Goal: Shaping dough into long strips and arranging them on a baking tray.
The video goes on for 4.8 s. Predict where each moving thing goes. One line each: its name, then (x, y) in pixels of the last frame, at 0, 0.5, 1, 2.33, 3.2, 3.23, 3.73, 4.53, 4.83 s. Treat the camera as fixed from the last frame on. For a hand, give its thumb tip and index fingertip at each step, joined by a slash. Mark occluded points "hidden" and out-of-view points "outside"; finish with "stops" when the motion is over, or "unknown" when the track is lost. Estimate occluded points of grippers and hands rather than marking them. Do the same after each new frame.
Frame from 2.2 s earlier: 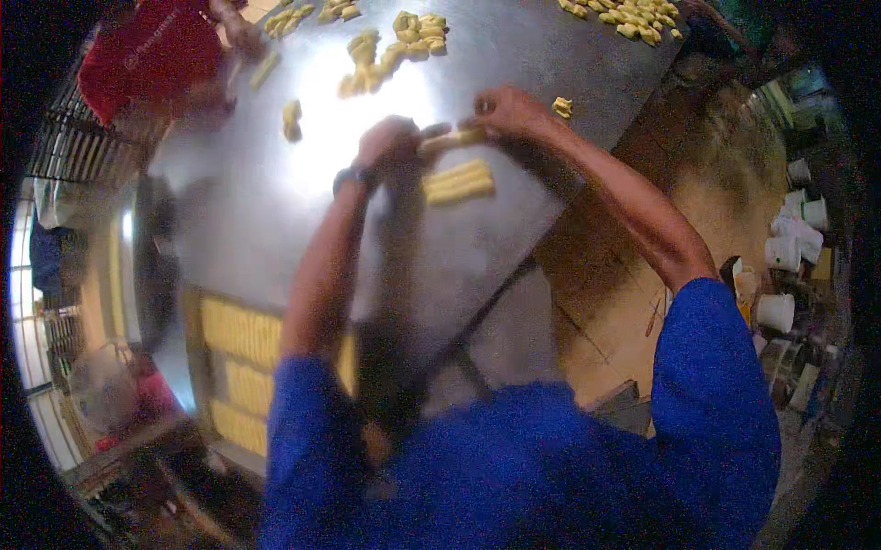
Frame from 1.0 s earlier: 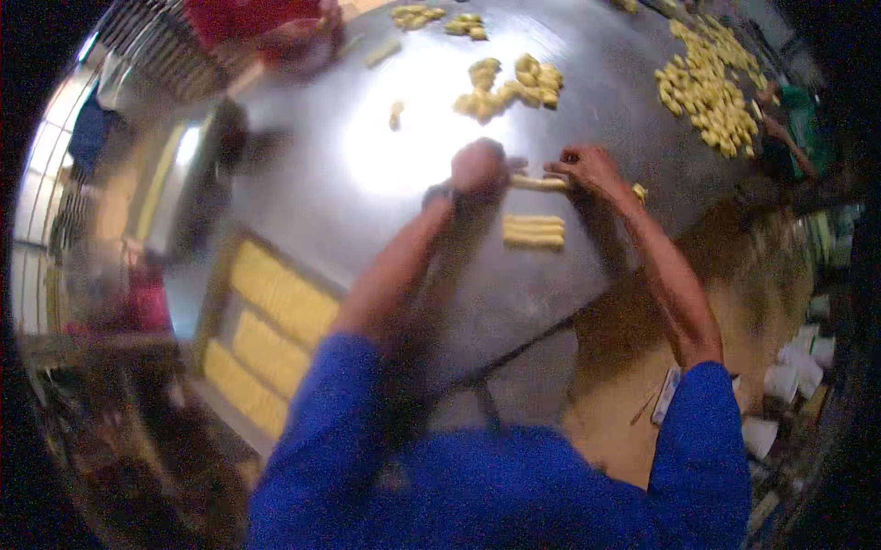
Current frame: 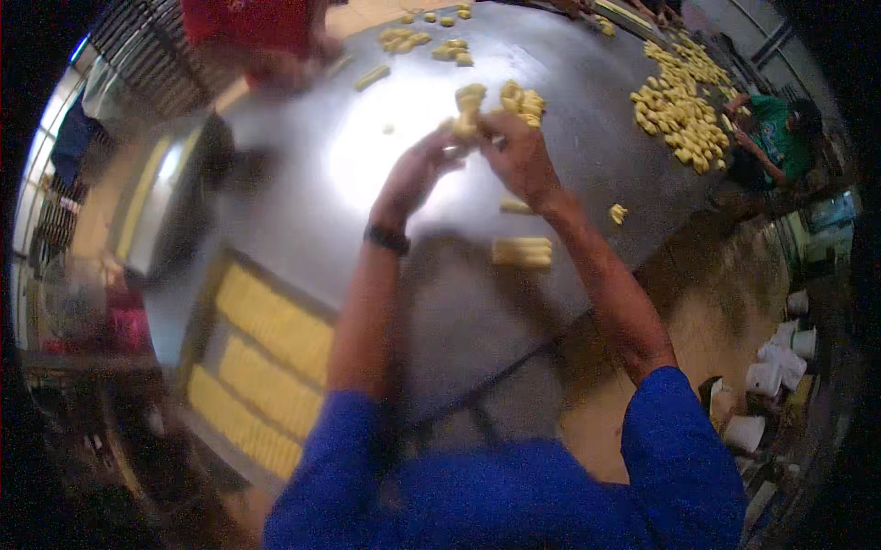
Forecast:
yellow dough piece: (464, 129) (519, 134) (522, 191) (528, 184) (521, 181) (521, 181) (526, 180) (526, 177) (525, 196)
left hand: (451, 139)/(459, 128) (517, 135)/(518, 133) (507, 189)/(488, 180) (523, 180)/(488, 176) (517, 173)/(482, 166) (515, 174)/(480, 167) (509, 204)/(472, 193) (494, 177)/(505, 161) (496, 198)/(500, 184)
right hand: (472, 140)/(475, 114) (530, 144)/(514, 138) (526, 187)/(544, 173) (536, 179)/(554, 173) (529, 173)/(545, 171) (528, 173)/(545, 171) (534, 200)/(553, 193) (544, 178)/(546, 172) (550, 197)/(543, 188)

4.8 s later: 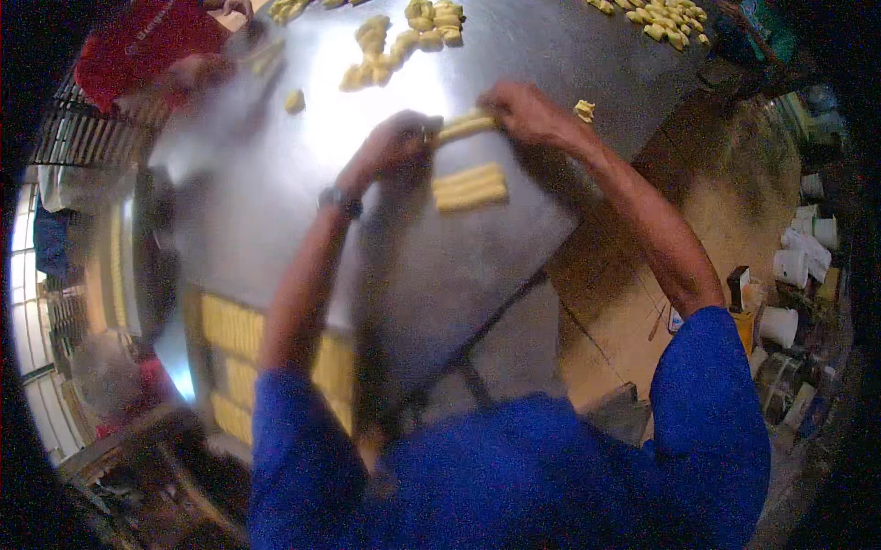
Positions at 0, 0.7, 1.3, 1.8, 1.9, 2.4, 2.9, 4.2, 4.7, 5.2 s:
yellow dough piece: hidden (397, 63) (434, 64) (417, 85) (423, 75) (459, 88) (454, 103) (447, 102) (454, 94) (446, 92)
left hand: (430, 134)/(432, 116) (381, 115)/(377, 103) (405, 92)/(409, 87) (405, 82)/(420, 87) (407, 80)/(421, 82) (449, 88)/(433, 94) (434, 100)/(414, 96) (429, 99)/(411, 103) (438, 92)/(409, 102) (436, 88)/(414, 47)
right hand: (495, 113)/(484, 105) (381, 73)/(407, 70) (443, 69)/(452, 59) (425, 82)/(426, 65) (427, 81)/(426, 68) (459, 91)/(469, 74) (452, 98)/(475, 80) (448, 95)/(470, 78) (453, 87)/(479, 79) (452, 82)/(476, 74)

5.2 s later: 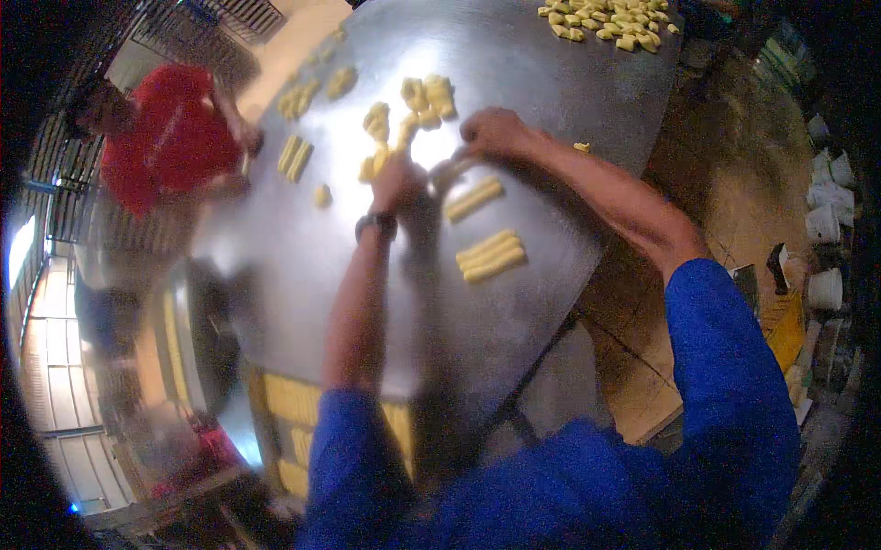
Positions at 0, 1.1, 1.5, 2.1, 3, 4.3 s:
yellow dough strip: (476, 202) (476, 202) (476, 202) (477, 197) (483, 198) (357, 314)
yellow dough piece: (472, 194) (472, 194) (472, 194) (472, 189) (478, 188) (343, 312)
yellow dough piece: (453, 169) (457, 160) (460, 159) (457, 160) (471, 179) (325, 322)
left hand: (443, 167)/(414, 131) (438, 167)/(410, 156) (436, 193)/(429, 174) (455, 218)/(449, 207) (452, 198)/(448, 184) (343, 354)/(331, 313)
right hand: (456, 159)/(476, 143) (467, 144)/(478, 134) (485, 149)/(481, 134) (509, 188)/(496, 165) (493, 163)/(486, 161) (327, 303)/(316, 276)

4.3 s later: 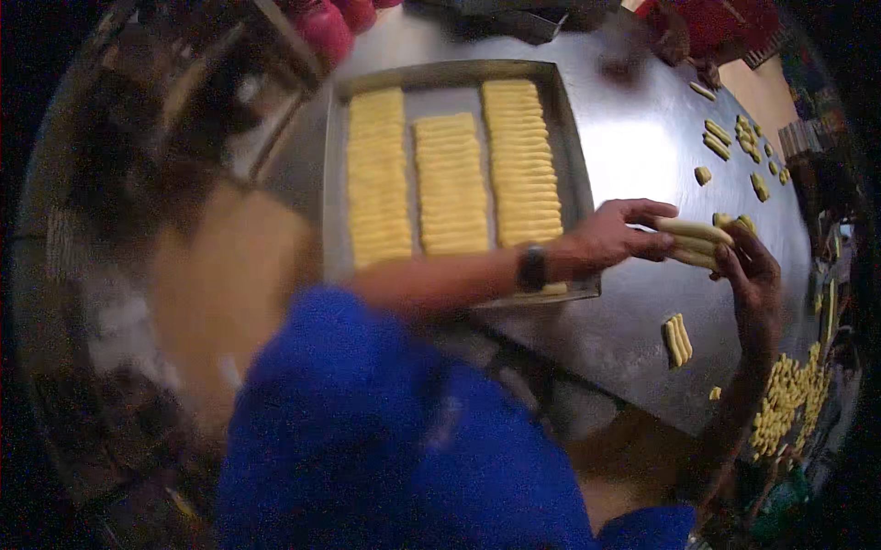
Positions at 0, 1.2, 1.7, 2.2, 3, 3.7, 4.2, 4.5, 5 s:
yellow dough strip: (692, 257) (456, 114) (450, 111) (450, 111) hidden hidden hidden hidden hidden
yellow dough piece: (694, 243) (454, 105) (450, 103) (450, 103) hidden hidden hidden hidden hidden
yellow dough piece: (694, 230) (452, 99) (450, 96) (450, 96) hidden hidden hidden hidden hidden
yellow dough piece: hidden hidden hidden hidden hidden (741, 263) (717, 310) (710, 310) (684, 285)
left hand: (670, 243)/(672, 213) (429, 108)/(429, 95) (428, 89)/(435, 93) (438, 133)/(425, 100) (445, 100)/(432, 89) (523, 131)/(531, 110) (665, 261)/(661, 250) (693, 292)/(685, 296) (670, 285)/(663, 273)
right hand: (720, 247)/(720, 224) (465, 99)/(472, 89) (475, 129)/(470, 100) (473, 138)/(472, 107) (556, 267)/(570, 237) (728, 240)/(724, 257) (701, 302)/(706, 302) (692, 315)/(698, 303) (677, 295)/(672, 285)

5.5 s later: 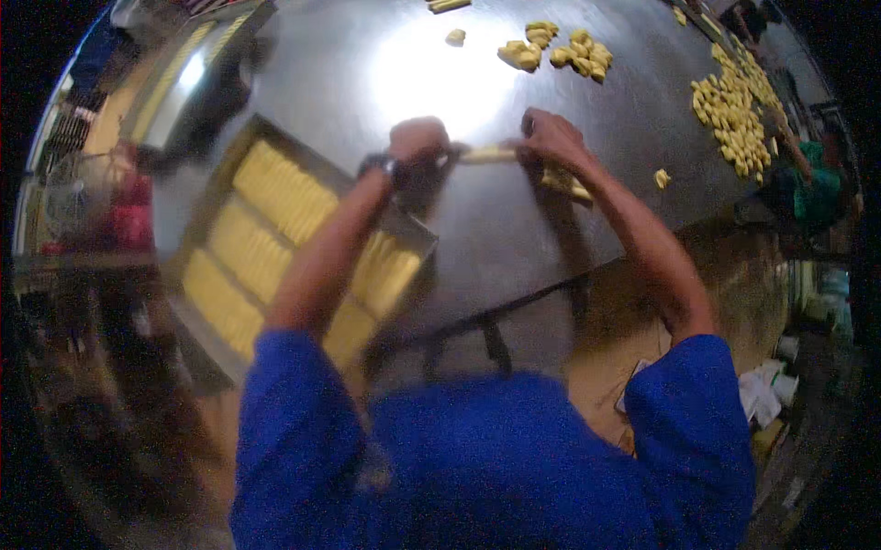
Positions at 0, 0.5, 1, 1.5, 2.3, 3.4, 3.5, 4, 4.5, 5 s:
yellow dough piece: (456, 37) (456, 37) (456, 37) (456, 37) (460, 41) (488, 126) (488, 124) (488, 122) stops
left hand: (467, 158)/(432, 150) (467, 151)/(434, 148) (468, 147)/(430, 140) (469, 144)/(431, 140) (445, 100)/(431, 113) (476, 122)/(461, 121) (472, 121)/(452, 119) (474, 105)/(452, 113) (490, 110)/(442, 108) (484, 107)/(441, 105)
right hand: (497, 150)/(526, 136) (498, 148)/(514, 138) (491, 143)/(508, 134) (486, 137)/(509, 132) (439, 45)/(454, 41) (484, 120)/(496, 116) (509, 116)/(528, 114) (508, 111)/(522, 106) (507, 111)/(526, 112) (496, 106)/(511, 103)

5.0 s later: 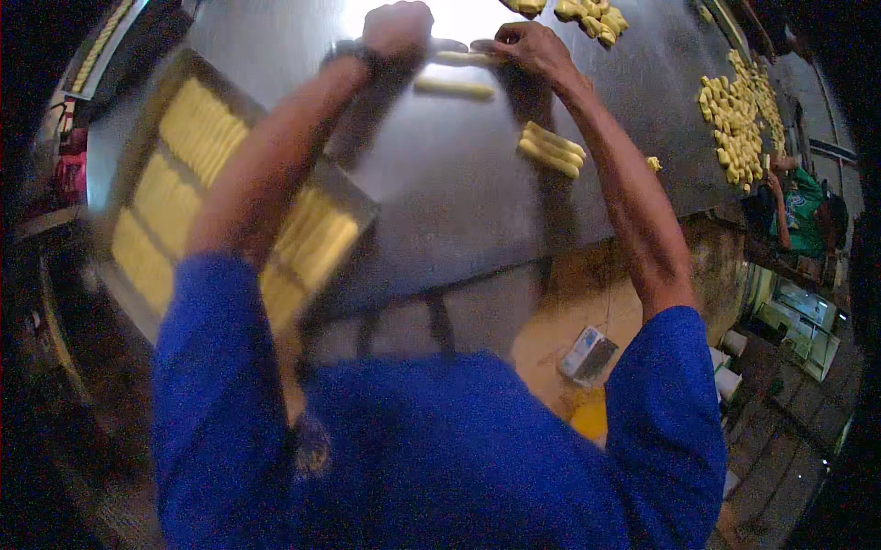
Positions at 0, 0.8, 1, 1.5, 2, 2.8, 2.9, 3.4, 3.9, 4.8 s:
yellow dough piece: (454, 88) (454, 88) (456, 88) (453, 89) (454, 85) (478, 73) (454, 70) (147, 166) (153, 155) (156, 160)
yellow dough piece: (463, 58) (457, 56) (463, 56) (463, 56) (460, 54) (481, 64) (459, 57) (138, 161) (147, 152) (151, 157)
left hand: (460, 47)/(407, 39) (441, 49)/(400, 44) (439, 74)/(393, 61) (442, 83)/(388, 68) (422, 45)/(431, 28) (454, 78)/(438, 61) (438, 84)/(420, 66) (124, 198)/(131, 180) (138, 174)/(135, 175) (154, 217)/(147, 177)
right hand: (475, 48)/(493, 47) (471, 47)/(498, 50) (476, 78)/(501, 80) (473, 82)/(505, 83) (497, 60)/(498, 56) (494, 80)/(495, 63) (485, 67)/(483, 52) (146, 135)/(159, 109) (156, 131)/(160, 113) (207, 125)/(171, 129)

